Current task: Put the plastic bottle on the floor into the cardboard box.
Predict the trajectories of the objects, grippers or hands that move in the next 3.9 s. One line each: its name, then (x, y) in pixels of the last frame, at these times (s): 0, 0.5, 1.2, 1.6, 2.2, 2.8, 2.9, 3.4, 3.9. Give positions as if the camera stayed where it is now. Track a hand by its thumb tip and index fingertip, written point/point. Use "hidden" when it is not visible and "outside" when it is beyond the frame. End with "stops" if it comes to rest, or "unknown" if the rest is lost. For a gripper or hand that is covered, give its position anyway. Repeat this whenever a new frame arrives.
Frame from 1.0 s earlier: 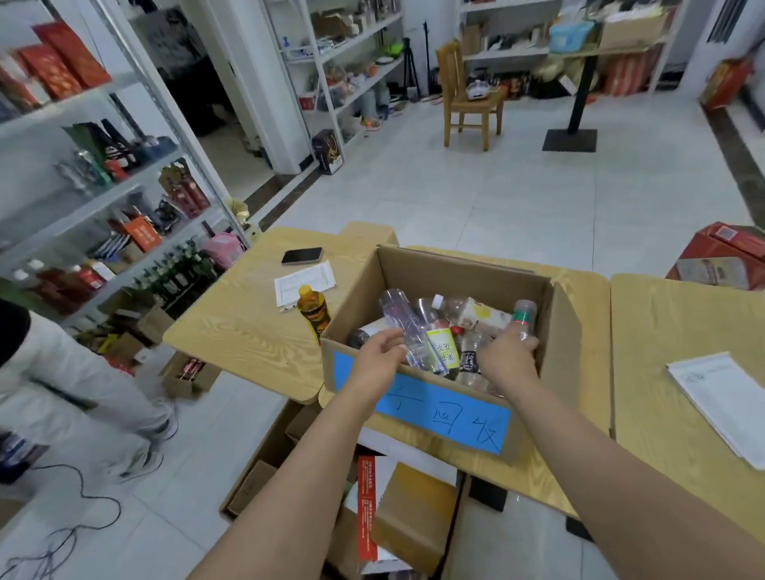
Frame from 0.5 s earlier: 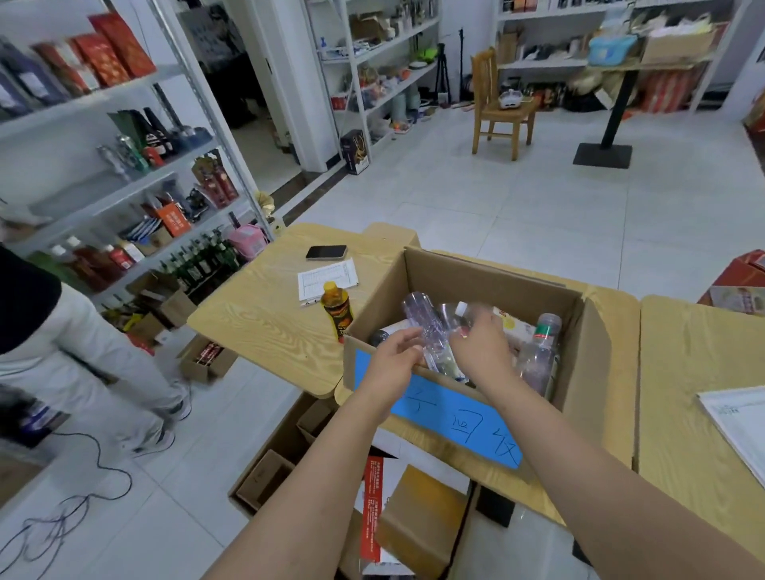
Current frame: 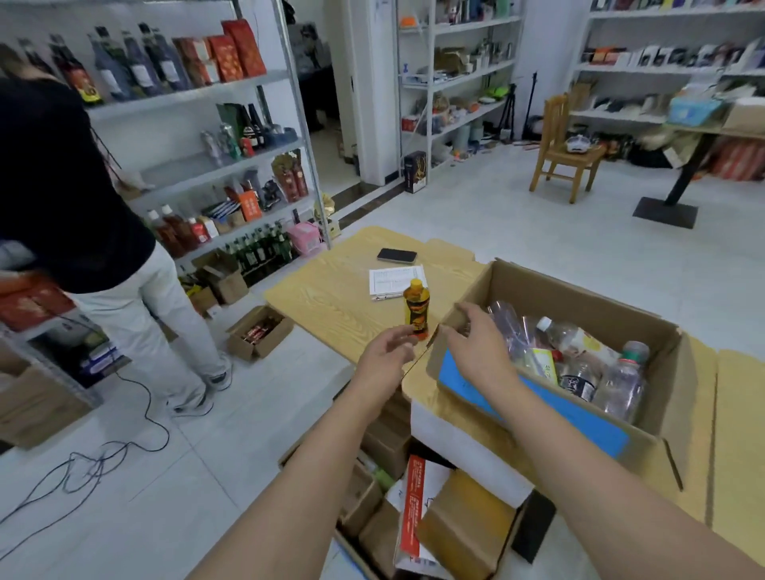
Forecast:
clear plastic bottle with green and white label: hidden hidden (223, 564) (223, 564) (243, 563) (189, 477) (166, 437) (215, 342) (461, 345)
left hand: (409, 348)/(415, 327) (147, 456)/(164, 436) outside outside outside (148, 488)/(158, 479) (123, 439)/(133, 430) (211, 320)/(222, 309) (424, 346)/(426, 337)
right hand: (447, 328)/(455, 301) (200, 449)/(218, 412) (155, 568)/(162, 551) (225, 564)/(238, 552) (232, 567)/(256, 559) (175, 487)/(204, 464) (153, 449)/(179, 423) (199, 348)/(252, 321) (448, 349)/(476, 327)

